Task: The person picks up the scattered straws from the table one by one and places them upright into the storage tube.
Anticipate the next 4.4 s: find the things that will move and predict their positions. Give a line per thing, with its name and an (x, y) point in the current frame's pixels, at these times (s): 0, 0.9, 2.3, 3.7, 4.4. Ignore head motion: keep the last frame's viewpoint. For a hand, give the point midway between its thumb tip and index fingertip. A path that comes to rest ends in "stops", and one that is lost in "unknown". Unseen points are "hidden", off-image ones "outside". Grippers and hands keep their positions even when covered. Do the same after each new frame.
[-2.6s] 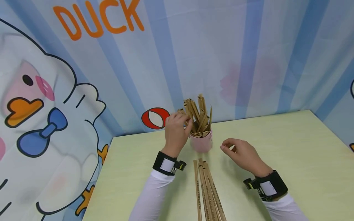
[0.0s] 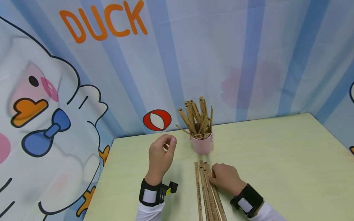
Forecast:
brown paper-wrapped straw: (216, 195) (224, 181) (212, 121) (211, 125) (211, 125)
left hand: (176, 137) (182, 140) (180, 140) (182, 141) (192, 166)
right hand: (210, 173) (215, 156) (213, 113) (220, 137) (220, 137)

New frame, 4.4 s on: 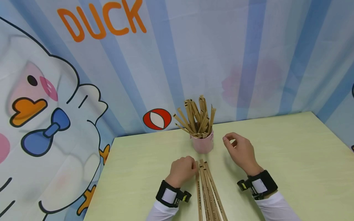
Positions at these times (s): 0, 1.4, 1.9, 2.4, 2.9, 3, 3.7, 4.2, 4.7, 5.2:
brown paper-wrapped straw: (199, 193) (182, 173) (161, 134) (178, 109) (190, 123) (191, 124) (191, 125) hidden hidden hidden
left hand: (192, 165) (175, 149) (153, 127) (168, 105) (187, 118) (188, 120) (189, 123) (172, 130) (170, 133) (171, 134)
right hand: (220, 136) (223, 137) (223, 137) (222, 137) (222, 137) (222, 137) (222, 137) (219, 139) (211, 157) (208, 169)

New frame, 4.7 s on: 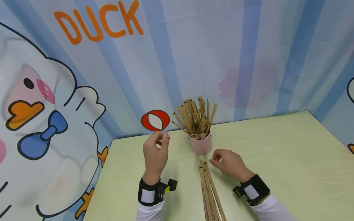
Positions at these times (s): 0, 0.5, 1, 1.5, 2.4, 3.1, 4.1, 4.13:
brown paper-wrapped straw: (215, 194) (215, 194) (217, 193) (223, 190) (232, 127) (208, 121) hidden hidden
right hand: (209, 158) (207, 169) (207, 171) (211, 166) (230, 115) (209, 114) (212, 134) (213, 135)

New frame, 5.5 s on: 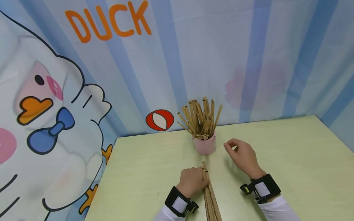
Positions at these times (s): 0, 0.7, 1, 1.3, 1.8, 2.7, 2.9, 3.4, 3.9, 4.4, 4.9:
brown paper-wrapped straw: (207, 198) (195, 186) (189, 167) (175, 139) (171, 121) (194, 132) (195, 131) hidden hidden hidden hidden
left hand: (201, 175) (192, 159) (181, 144) (166, 126) (166, 116) (193, 129) (193, 129) (175, 131) (170, 133) stops
right hand: (221, 142) (222, 142) (223, 141) (223, 141) (223, 142) (223, 142) (224, 142) (223, 143) (216, 155) (208, 177) (209, 178)

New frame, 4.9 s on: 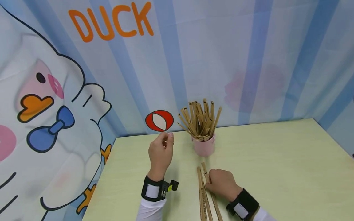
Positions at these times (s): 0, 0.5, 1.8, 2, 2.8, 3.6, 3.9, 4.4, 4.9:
brown paper-wrapped straw: (215, 201) (218, 200) (238, 113) (230, 111) (212, 129) hidden hidden hidden hidden
right hand: (208, 179) (209, 178) (238, 108) (232, 106) (210, 128) (219, 139) stops

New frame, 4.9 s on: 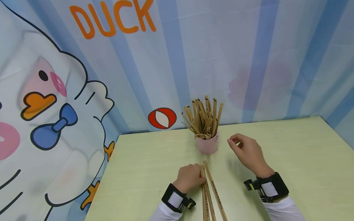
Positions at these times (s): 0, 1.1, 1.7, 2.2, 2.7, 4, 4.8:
brown paper-wrapped straw: (205, 196) (191, 168) (170, 113) (194, 121) (196, 123) hidden hidden
left hand: (199, 174) (186, 148) (163, 107) (186, 113) (196, 122) (174, 133) (177, 135)
right hand: (224, 139) (225, 139) (225, 140) (224, 140) (224, 140) (219, 145) (211, 171)

